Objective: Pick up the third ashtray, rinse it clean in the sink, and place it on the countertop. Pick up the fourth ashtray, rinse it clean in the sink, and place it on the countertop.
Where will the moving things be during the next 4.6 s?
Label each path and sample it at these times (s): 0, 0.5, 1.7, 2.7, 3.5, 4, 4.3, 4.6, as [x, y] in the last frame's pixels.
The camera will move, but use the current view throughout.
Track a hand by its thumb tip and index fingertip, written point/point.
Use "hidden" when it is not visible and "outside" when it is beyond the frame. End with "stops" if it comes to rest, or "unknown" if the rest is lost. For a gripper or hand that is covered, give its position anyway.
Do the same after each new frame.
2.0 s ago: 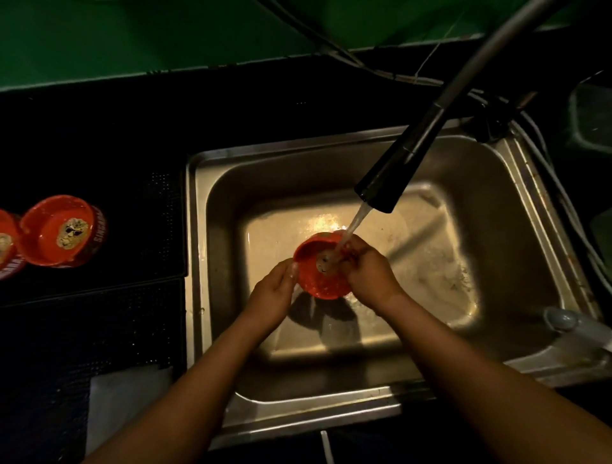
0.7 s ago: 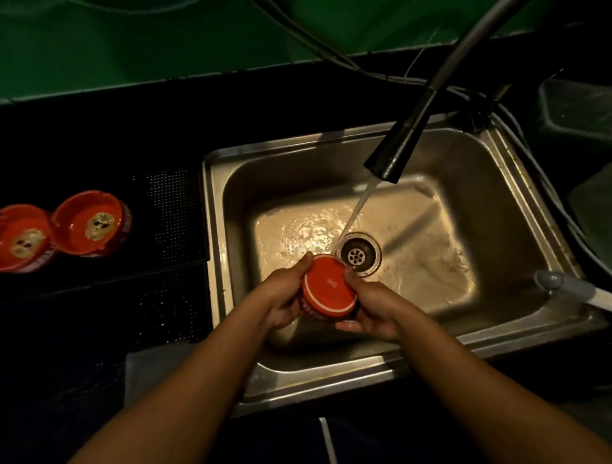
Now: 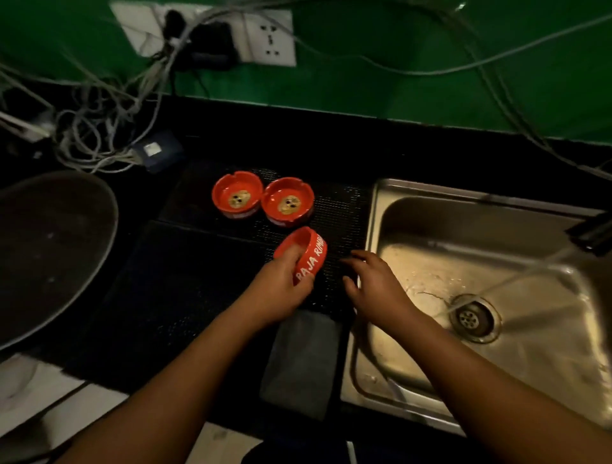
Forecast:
red round ashtray: [301, 254] [229, 241] hidden [224, 249] stops
red round ashtray: hidden hidden outside [482, 238] [492, 311] [500, 298] [516, 305] [520, 296]
left hand: [314, 275]/[313, 252] [236, 267]/[241, 249] outside [463, 269]/[469, 252] [448, 283]/[454, 286] [485, 262]/[499, 285] [539, 269]/[549, 269] [524, 245]/[525, 267]
right hand: [345, 278]/[342, 260] [307, 274]/[307, 247] outside [501, 252]/[498, 240] [508, 319]/[514, 298] [528, 298]/[530, 270] [514, 296]/[500, 290] [522, 294]/[479, 307]

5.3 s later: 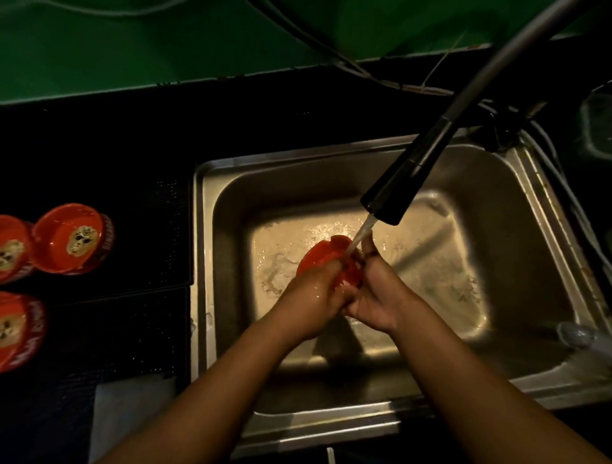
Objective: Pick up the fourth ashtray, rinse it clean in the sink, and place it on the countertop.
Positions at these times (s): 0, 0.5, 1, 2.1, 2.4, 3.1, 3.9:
red round ashtray: [330, 265] [354, 267] [350, 275] [337, 277] [317, 267] [342, 268] [344, 279]
left hand: [354, 286]/[354, 266] [312, 282]/[303, 255] [299, 263]/[320, 272] [318, 241]/[337, 259] [298, 245]/[321, 251] [361, 254]/[369, 259] [341, 242]/[340, 259]
right hand: [358, 233]/[326, 250] [357, 267]/[359, 252] [353, 263]/[350, 243] [341, 255]/[333, 255] [309, 259]/[322, 222] [361, 258]/[348, 251] [357, 262]/[331, 279]

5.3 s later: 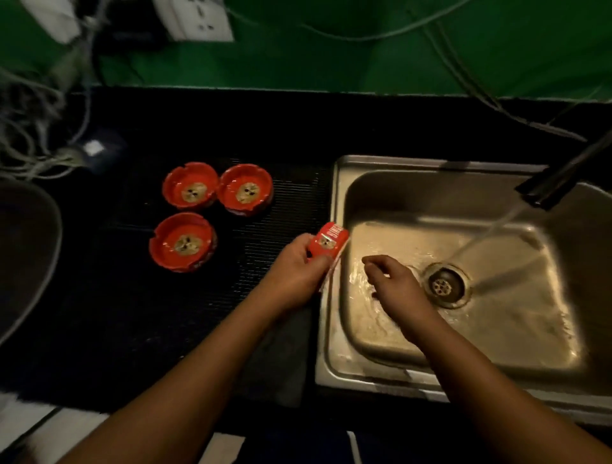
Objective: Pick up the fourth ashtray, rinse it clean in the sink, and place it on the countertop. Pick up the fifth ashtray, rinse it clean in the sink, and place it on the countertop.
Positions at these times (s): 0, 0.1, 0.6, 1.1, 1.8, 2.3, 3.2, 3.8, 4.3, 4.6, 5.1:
red round ashtray: [328, 249] [293, 243] [243, 241] stops
red round ashtray: hidden hidden hidden hidden outside outside [436, 254] [448, 277] [457, 272] [472, 266] [471, 255]
left hand: [332, 253]/[332, 250] [308, 263]/[306, 253] [257, 267]/[261, 246] [313, 225]/[305, 202] outside outside [416, 285]/[417, 259] [405, 258]/[415, 264] [419, 248]/[436, 261] [471, 235]/[476, 236] [471, 209]/[457, 246]
right hand: [365, 263]/[357, 262] [335, 260]/[330, 250] [283, 272]/[284, 249] [317, 224]/[317, 209] outside outside [444, 269]/[440, 248] [453, 288]/[449, 274] [473, 280]/[466, 250] [475, 264]/[469, 244] [480, 259]/[457, 279]

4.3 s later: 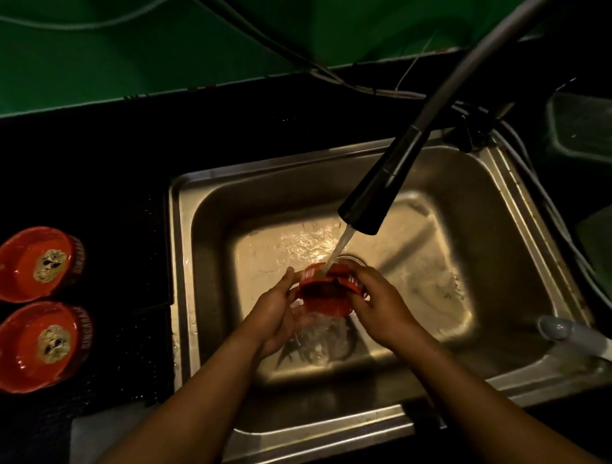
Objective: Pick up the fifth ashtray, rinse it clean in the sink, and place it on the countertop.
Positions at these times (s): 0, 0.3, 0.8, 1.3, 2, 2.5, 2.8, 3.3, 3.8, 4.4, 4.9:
red round ashtray: [330, 289] [338, 285] [332, 275] [300, 277] [339, 287] [331, 270] [320, 279] [323, 277] [315, 308] [323, 297] [342, 290]
left hand: [290, 268]/[314, 275] [327, 252]/[339, 245] [322, 220]/[327, 256] [290, 257]/[302, 256] [362, 317]/[352, 268] [344, 289]/[340, 278] [291, 245]/[314, 260] [319, 258]/[331, 258] [291, 275]/[300, 268] [297, 276]/[317, 280] [353, 248]/[360, 238]
right hand: [350, 290]/[338, 258] [349, 272]/[337, 252] [346, 272]/[324, 305] [312, 251]/[303, 259] [347, 264]/[329, 263] [354, 240]/[328, 252] [328, 250]/[316, 259] [314, 306]/[304, 277] [324, 291]/[320, 284] [347, 293]/[324, 266] [325, 282]/[311, 293]

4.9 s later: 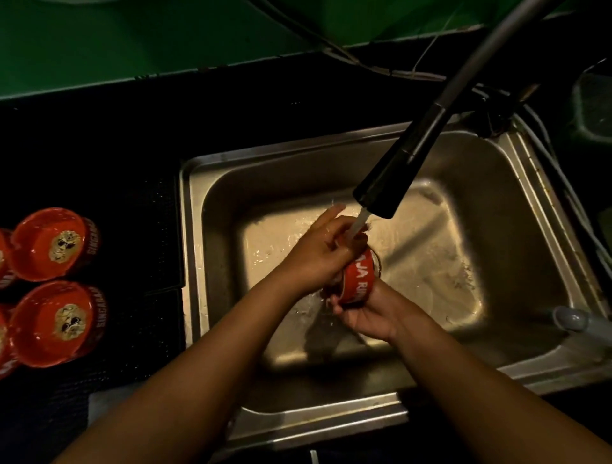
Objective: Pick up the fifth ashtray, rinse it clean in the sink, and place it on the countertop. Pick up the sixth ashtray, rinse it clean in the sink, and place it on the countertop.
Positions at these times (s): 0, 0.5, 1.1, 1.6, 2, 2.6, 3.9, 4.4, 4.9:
red round ashtray: [354, 275] [326, 285] [266, 273] [109, 363] [2, 419] [3, 424] stops
red round ashtray: hidden hidden hidden hidden hidden hidden outside outside [252, 261]
left hand: [366, 233]/[372, 223] [308, 250]/[324, 272] [242, 267]/[244, 265] [69, 401]/[60, 398] outside/[0, 441] [35, 402]/[1, 361] outside outside [226, 248]/[235, 219]
right hand: [336, 268]/[321, 278] [360, 261]/[342, 291] [310, 314]/[298, 319] [177, 338]/[169, 335] [109, 350]/[130, 316] [129, 347]/[133, 323] outside outside [257, 327]/[286, 239]

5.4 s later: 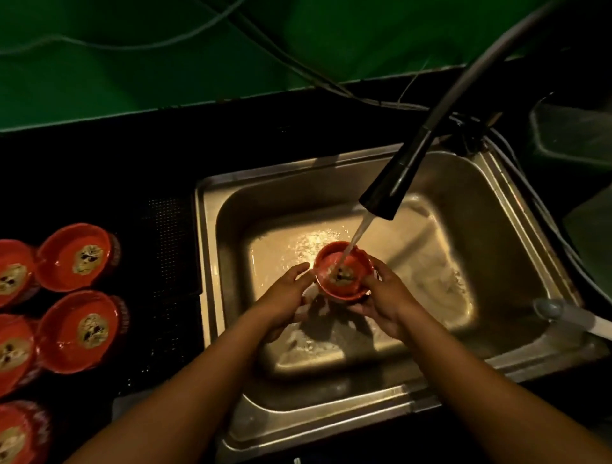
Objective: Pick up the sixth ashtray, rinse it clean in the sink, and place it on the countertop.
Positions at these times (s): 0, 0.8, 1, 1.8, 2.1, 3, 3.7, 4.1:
red round ashtray: [343, 272] [351, 273] [358, 277] [334, 273] [354, 274] [347, 271] [347, 266] [331, 268]
left hand: [317, 270]/[315, 263] [338, 251]/[336, 235] [358, 246]/[352, 262] [327, 251]/[337, 254] [374, 306]/[375, 278] [331, 242]/[340, 261] [331, 229]/[335, 238] [323, 255]/[331, 252]
right hand: [353, 273]/[354, 254] [362, 264]/[353, 257] [366, 272]/[349, 293] [344, 258]/[335, 259] [365, 252]/[342, 266] [347, 236]/[333, 249] [348, 242]/[341, 246] [325, 288]/[333, 254]

